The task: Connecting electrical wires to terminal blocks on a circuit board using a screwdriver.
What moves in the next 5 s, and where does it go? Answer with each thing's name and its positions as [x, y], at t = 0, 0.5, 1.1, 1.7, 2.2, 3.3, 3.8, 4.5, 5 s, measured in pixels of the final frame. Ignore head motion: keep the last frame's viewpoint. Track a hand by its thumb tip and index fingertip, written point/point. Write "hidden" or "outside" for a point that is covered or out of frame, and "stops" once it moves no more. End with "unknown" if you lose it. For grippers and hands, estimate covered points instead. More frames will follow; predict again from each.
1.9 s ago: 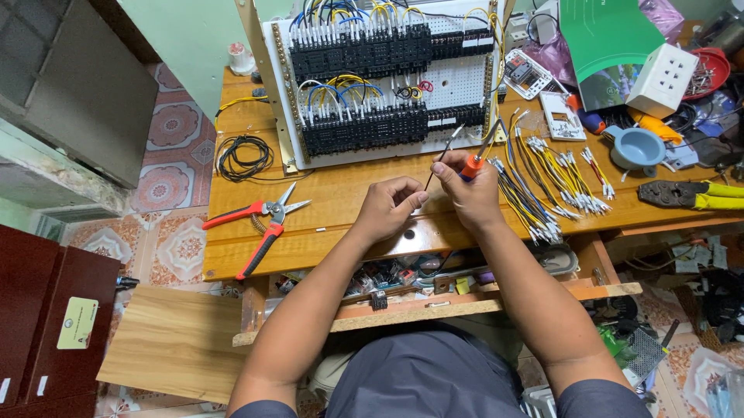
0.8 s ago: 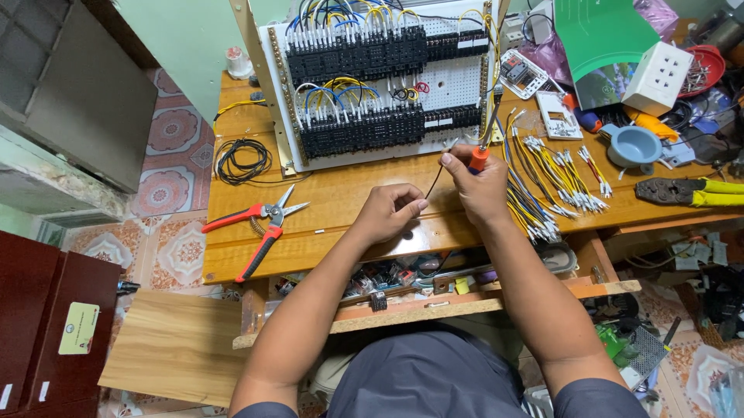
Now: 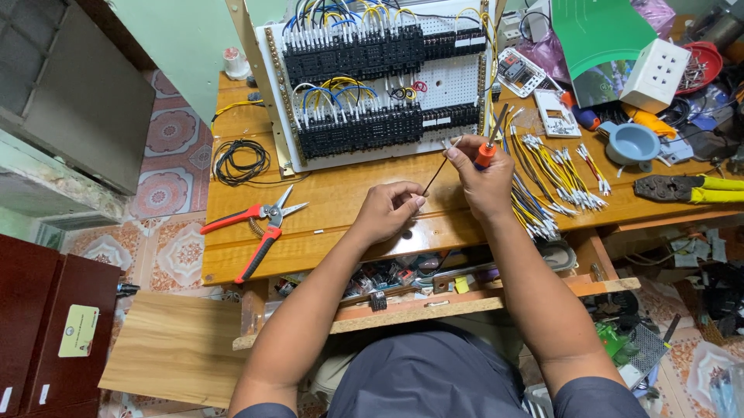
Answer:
orange and blue screwdriver: [488, 149] [493, 149] [491, 149] [468, 161] [478, 156] [450, 169] [543, 119] [574, 154] [602, 138]
short black wire with white ends: [438, 172] [438, 171] [440, 171] [417, 183] [428, 175] [430, 158] [510, 146] [564, 158] [595, 165]
left hand: [425, 204]/[430, 200] [421, 200]/[427, 197] [426, 203]/[427, 201] [415, 189]/[421, 187] [420, 188]/[421, 187] [416, 183]/[419, 183] [418, 187]/[419, 183] [426, 194]/[423, 199] [427, 195]/[423, 200]
right hand: [447, 148]/[454, 142] [447, 147]/[454, 143] [446, 149]/[451, 144] [425, 171]/[427, 164] [437, 156]/[442, 149] [416, 173]/[418, 164] [518, 144]/[514, 131] [560, 173]/[563, 167] [591, 154]/[599, 158]

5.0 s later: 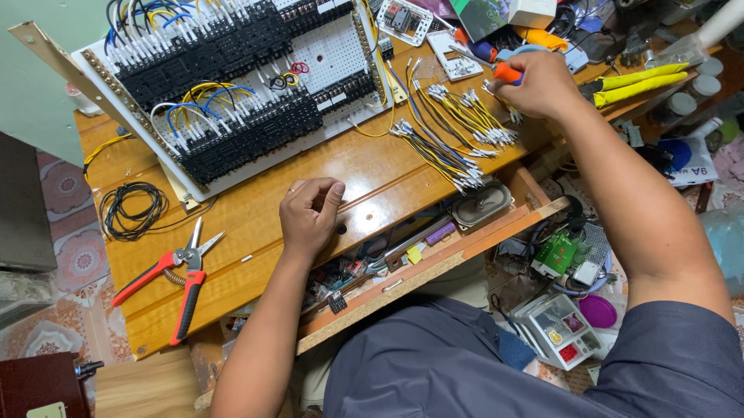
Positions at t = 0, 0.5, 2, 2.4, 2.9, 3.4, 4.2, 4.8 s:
orange and blue screwdriver: [499, 70] [490, 93] [472, 98] [460, 104] [469, 96] [483, 87] [281, 146] [250, 148]
left hand: [341, 186]/[341, 191] [345, 181]/[345, 187] [347, 181]/[345, 187] [348, 182]/[346, 188] [349, 184]/[346, 188] [350, 189]/[347, 193] [203, 105]/[178, 64] [229, 101]/[220, 98]
right hand: [494, 89]/[502, 91] [491, 115]/[495, 108] [476, 114]/[479, 100] [465, 122]/[474, 105] [472, 112]/[479, 101] [476, 99]/[486, 97] [299, 162]/[287, 152] [263, 166]/[242, 154]

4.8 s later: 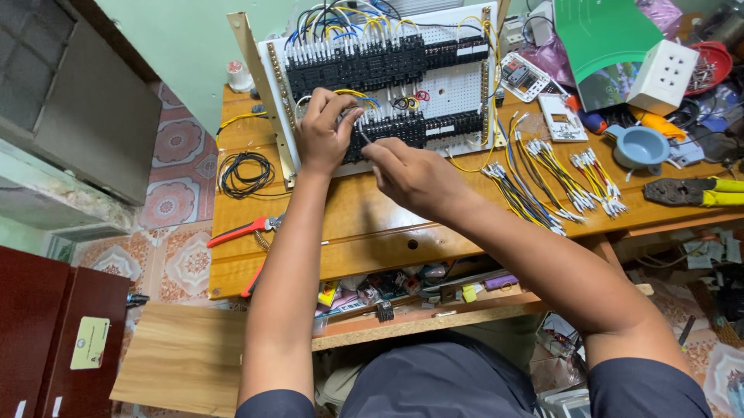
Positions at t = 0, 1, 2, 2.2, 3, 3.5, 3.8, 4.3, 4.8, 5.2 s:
orange and blue screwdriver: [373, 147] hidden [365, 148] [366, 147] [363, 145] [360, 145] [369, 144] [362, 145] [356, 147] [347, 154]
left hand: [361, 107]/[355, 102] [334, 95]/[336, 91] [328, 100]/[332, 98] [326, 100]/[330, 97] [327, 100]/[329, 97] [327, 100]/[327, 97] [322, 117]/[338, 113] [332, 123]/[342, 120] [332, 127]/[339, 122] [334, 120]/[344, 115]
right hand: [377, 165]/[367, 151] [363, 173]/[346, 167] [379, 157]/[365, 151] [375, 157]/[359, 146] [372, 157]/[360, 146] [362, 153]/[376, 156] [374, 148]/[382, 139] [367, 151]/[377, 149] [365, 155]/[374, 156] [341, 171]/[346, 160]

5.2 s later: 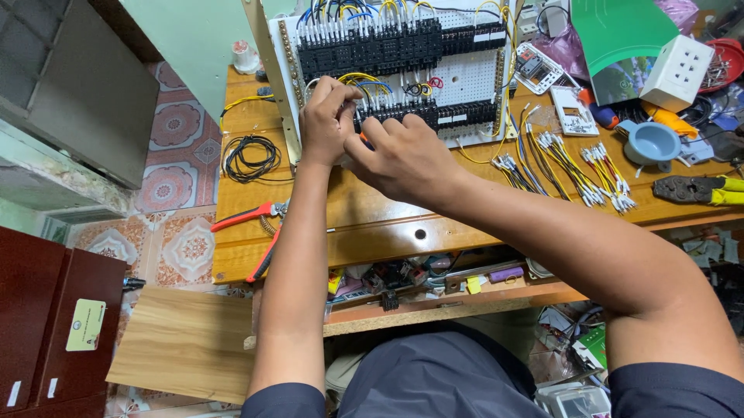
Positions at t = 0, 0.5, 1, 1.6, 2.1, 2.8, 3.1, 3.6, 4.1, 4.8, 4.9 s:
orange and blue screwdriver: [364, 137] hidden hidden [364, 134] [366, 132] [363, 139] [362, 142] [339, 129] [322, 141] hidden hidden
short blue wire with white ends: hidden hidden [329, 85] [329, 89] [336, 97] stops
left hand: [347, 103]/[359, 98] [343, 94]/[351, 97] [329, 86]/[325, 82] [312, 99]/[309, 96] [315, 105]/[313, 101] [314, 105]/[312, 101] [313, 105]/[313, 102] [315, 107]/[313, 104] [319, 107]/[316, 106] [318, 107]/[313, 104] [315, 105]/[310, 102]
right hand: [357, 154]/[362, 143] [359, 161]/[356, 165] [371, 137]/[370, 141] [364, 146]/[363, 137] [374, 147]/[359, 131] [357, 146]/[367, 139] [346, 148]/[359, 130] [333, 138]/[349, 124] [326, 155]/[319, 144] [313, 169]/[302, 157] [311, 171]/[302, 159]

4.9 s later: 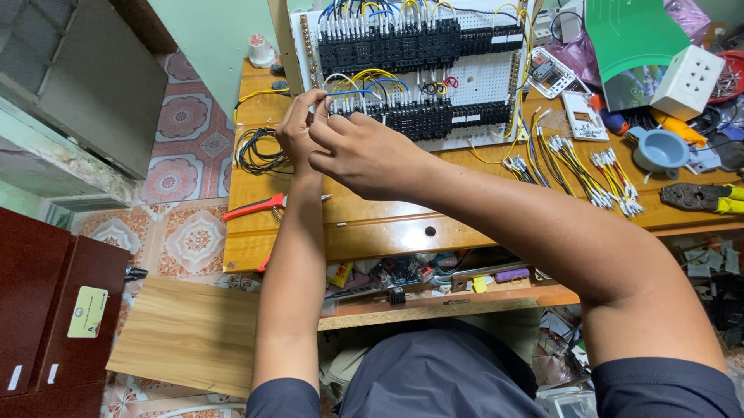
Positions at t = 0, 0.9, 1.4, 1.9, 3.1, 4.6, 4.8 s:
orange and blue screwdriver: hidden [336, 134] hidden hidden [468, 147] [473, 161] [477, 159]
short blue wire with white ends: [352, 92] [350, 89] [350, 88] [350, 89] [408, 63] [440, 131] [440, 138]
left hand: [332, 97]/[328, 94] [327, 95]/[324, 94] [326, 96]/[324, 94] [327, 95]/[324, 93] [381, 103]/[382, 102] [442, 168]/[444, 167] [445, 174]/[445, 173]
right hand: [328, 160]/[320, 149] [339, 152]/[331, 137] [336, 153]/[329, 137] [333, 151]/[325, 137] [448, 117]/[437, 112] [438, 156]/[444, 153] [441, 157]/[447, 155]

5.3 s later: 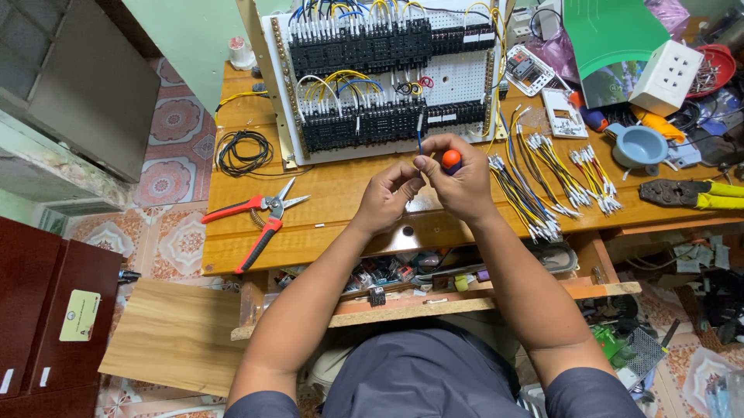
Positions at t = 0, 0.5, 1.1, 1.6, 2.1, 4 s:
orange and blue screwdriver: [451, 161] [459, 158] [467, 154] [475, 153] [445, 164] [579, 146]
short blue wire with white ends: [420, 146] [427, 161] [433, 165] [434, 161] [416, 191] hidden
right hand: [416, 153]/[422, 147] [422, 148]/[428, 143] [433, 139]/[436, 135] [444, 133]/[446, 132] [415, 154]/[419, 149] [558, 160]/[566, 162]

